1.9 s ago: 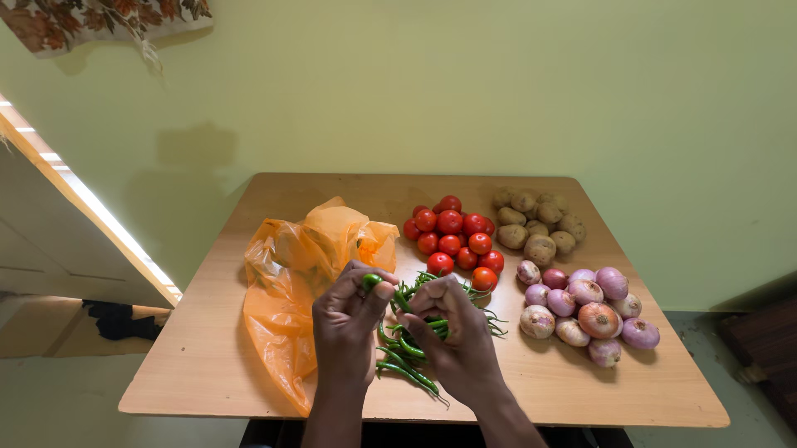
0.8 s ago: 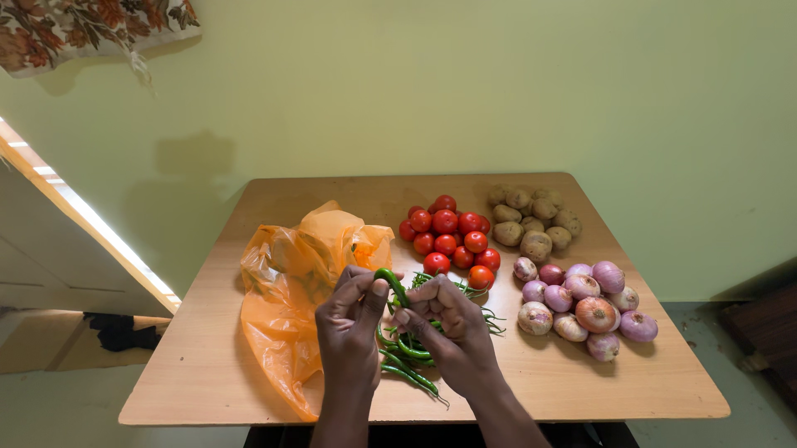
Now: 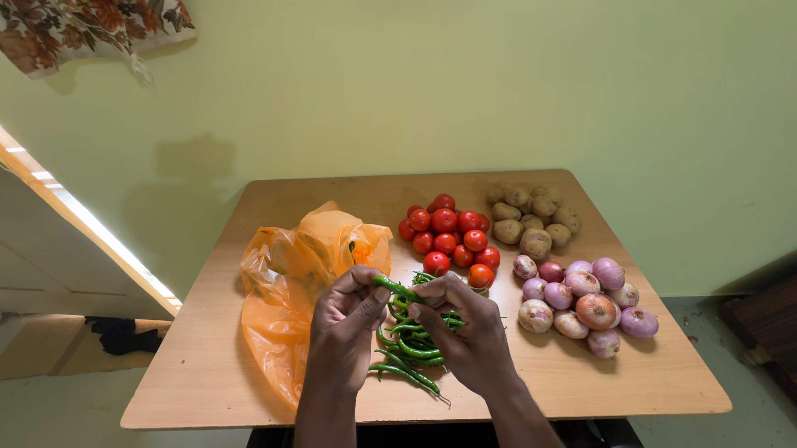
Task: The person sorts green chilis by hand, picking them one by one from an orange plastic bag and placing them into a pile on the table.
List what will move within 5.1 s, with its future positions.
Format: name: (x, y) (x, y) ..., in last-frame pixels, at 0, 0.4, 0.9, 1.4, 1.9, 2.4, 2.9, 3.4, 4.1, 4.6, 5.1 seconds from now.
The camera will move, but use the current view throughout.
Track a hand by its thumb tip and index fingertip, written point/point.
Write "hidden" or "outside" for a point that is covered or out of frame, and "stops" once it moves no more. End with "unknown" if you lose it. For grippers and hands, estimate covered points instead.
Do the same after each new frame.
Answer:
curved green chili: (397, 289) (393, 291) (389, 316) (392, 307) (399, 292) (402, 282) (385, 285) (400, 289) (458, 260) (422, 262) (415, 267)
left hand: (382, 292)/(380, 279) (374, 291)/(374, 278) (363, 296)/(403, 301) (379, 296)/(380, 282) (387, 290)/(387, 278) (414, 303)/(422, 294) (414, 306)/(421, 301) (422, 301)/(422, 294) (458, 289)/(462, 292) (432, 286)/(444, 289) (424, 293)/(437, 290)
right hand: (415, 309)/(416, 296) (410, 310)/(412, 295) (406, 324)/(397, 325) (408, 327)/(399, 312) (435, 312)/(430, 299) (430, 311)/(433, 300) (423, 308)/(441, 298) (424, 312)/(441, 293) (457, 320)/(471, 304) (459, 311)/(467, 299) (450, 307)/(468, 302)

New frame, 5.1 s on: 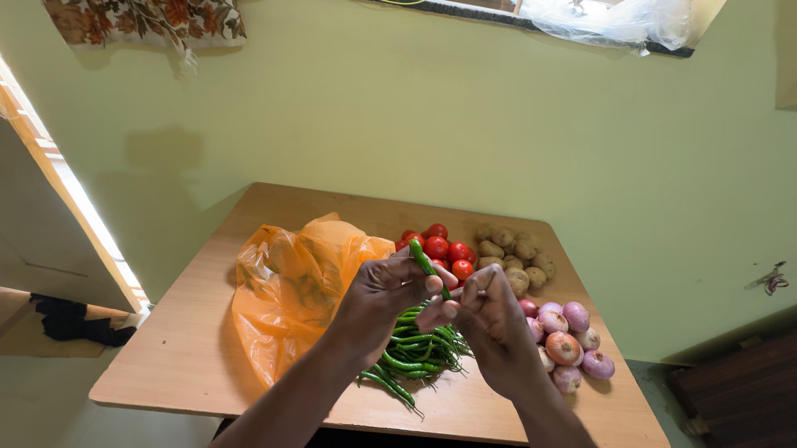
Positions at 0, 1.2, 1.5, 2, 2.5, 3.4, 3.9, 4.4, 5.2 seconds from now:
curved green chili: (427, 266) (436, 269) (433, 277) (426, 310) hidden hidden hidden hidden hidden
left hand: (435, 285)/(444, 286) (437, 283)/(436, 280) (434, 274)/(432, 271) (375, 301)/(376, 279) (334, 298)/(323, 294) (253, 242)/(271, 213) (252, 257)/(282, 212) (257, 249)/(283, 218) (397, 284)/(396, 251)
right hand: (450, 304)/(465, 301) (441, 303)/(461, 281) (438, 304)/(456, 279) (441, 320)/(433, 310) (423, 324)/(427, 308) (323, 290)/(314, 284) (307, 269)/(307, 263) (295, 263)/(290, 252) (462, 290)/(474, 282)

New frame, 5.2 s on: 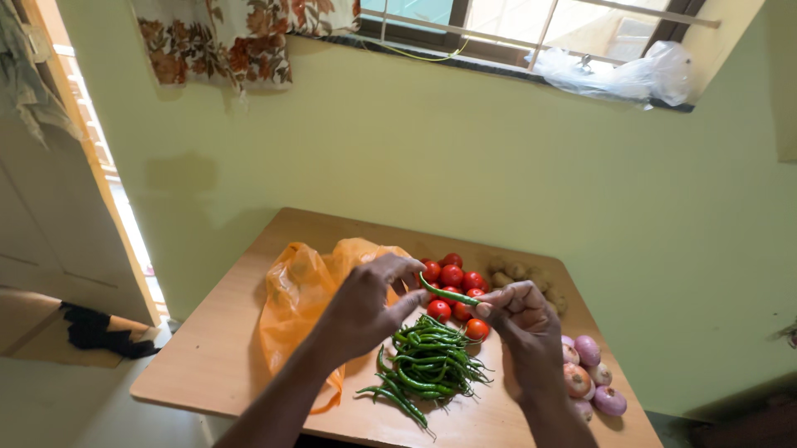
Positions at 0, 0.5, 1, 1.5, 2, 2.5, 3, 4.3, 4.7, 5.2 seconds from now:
slender green chili: (448, 295) (435, 281) (457, 286) (444, 279) (433, 274) (440, 283) (436, 278) (442, 297) (438, 282) (448, 287)
left hand: (425, 296)/(425, 267) (458, 304)/(465, 293) (460, 323)/(470, 312) (451, 299)/(454, 302) (444, 294)/(448, 291) (457, 308)/(457, 307) (456, 308)/(459, 306) (423, 267)/(431, 274) (454, 301)/(460, 296) (460, 310)/(465, 308)
right hand: (484, 308)/(495, 300) (473, 307)/(481, 305) (465, 317)/(484, 308) (470, 318)/(484, 307) (458, 323)/(473, 314) (462, 322)/(479, 312) (465, 319)/(478, 310) (460, 322)/(469, 313) (466, 319)/(483, 305) (463, 318)/(471, 310)

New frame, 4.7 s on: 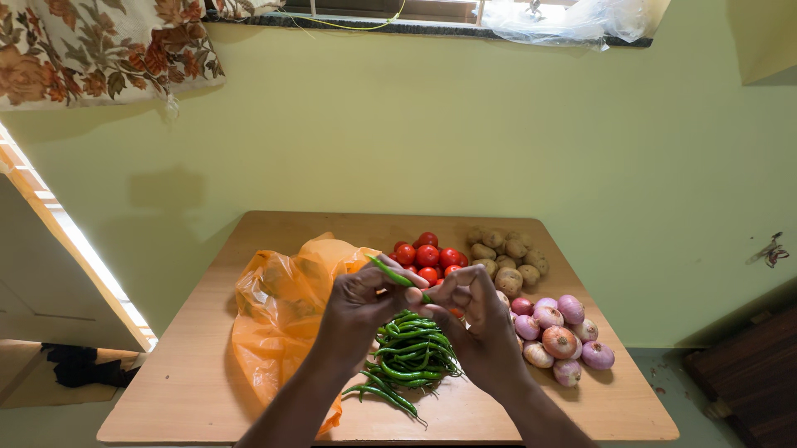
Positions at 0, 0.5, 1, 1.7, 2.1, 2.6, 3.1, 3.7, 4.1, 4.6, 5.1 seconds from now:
orange plastic bag: (290, 311) (290, 311) (290, 311) (290, 311) (290, 311) (290, 311) (290, 311) (290, 311) (298, 314) (280, 307) (251, 304)
slender green chili: (395, 275) (405, 279) (389, 274) (386, 276) (400, 286) (396, 286) (389, 284) (420, 309) hidden hidden hidden
left hand: (414, 293)/(419, 286) (419, 303)/(425, 298) (415, 304)/(419, 300) (412, 296)/(414, 295) (381, 263)/(389, 268) (367, 259)/(374, 262) (418, 298)/(422, 291) (352, 325)/(348, 296) (325, 318)/(305, 315) (239, 292)/(269, 280) (234, 282)/(242, 273)
right hand: (430, 309)/(445, 292) (426, 309)/(434, 299) (431, 310)/(442, 297) (421, 316)/(438, 297) (417, 312)/(432, 295) (424, 311)/(433, 295) (426, 310)/(446, 288) (436, 308)/(438, 298) (426, 324)/(430, 305) (367, 335)/(364, 328) (310, 287)/(294, 278)

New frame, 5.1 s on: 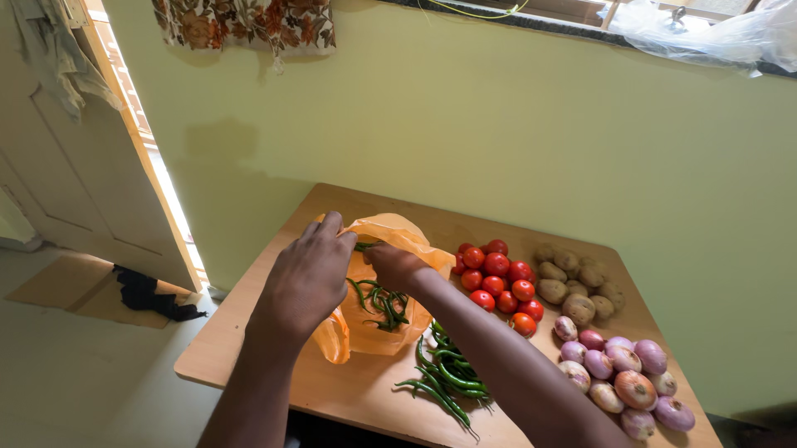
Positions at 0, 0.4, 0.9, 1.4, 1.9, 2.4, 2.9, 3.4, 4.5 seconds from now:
orange plastic bag: (376, 289) (360, 281) (368, 291) (404, 306) stops
long green chili: hidden hidden hidden (485, 302) (506, 293) (505, 265) (522, 259) (503, 268) (508, 285)
left hand: (336, 256)/(344, 249) (326, 261)/(342, 245) (335, 259)/(346, 247) (405, 268)/(408, 246) (546, 321)/(558, 308) (524, 299)/(523, 296) (539, 306)/(532, 311) (532, 308)/(536, 304) (518, 294)/(521, 298)
right hand: (382, 273)/(367, 260) (364, 254)/(353, 243) (369, 254)/(364, 247) (538, 319)/(534, 303) (565, 318)/(570, 314) (544, 330)/(558, 308) (544, 337)/(565, 332) (546, 341)/(556, 328) (535, 339)/(549, 325)

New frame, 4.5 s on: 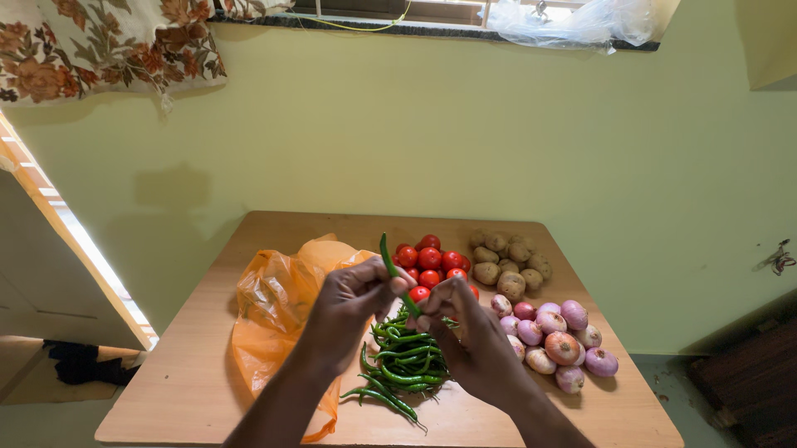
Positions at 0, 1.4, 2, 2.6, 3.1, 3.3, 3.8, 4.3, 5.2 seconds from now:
long green chili: (396, 276) (401, 290) (395, 289) (387, 286) (394, 276) (389, 272) (386, 281) (383, 267) (401, 277)
left hand: (403, 282)/(410, 285) (408, 301)/(417, 295) (382, 273)/(388, 268) (363, 261)/(374, 268) (420, 301)/(424, 296) (407, 293)/(412, 292) (376, 262)/(382, 266) (413, 301)/(423, 300) (421, 312)/(423, 307)
right hand: (429, 319)/(438, 304) (414, 332)/(412, 313) (420, 317)/(419, 303) (416, 317)/(421, 306) (424, 321)/(439, 301) (425, 316)/(439, 298) (413, 316)/(433, 295) (432, 309)/(451, 292) (423, 311)/(439, 294)

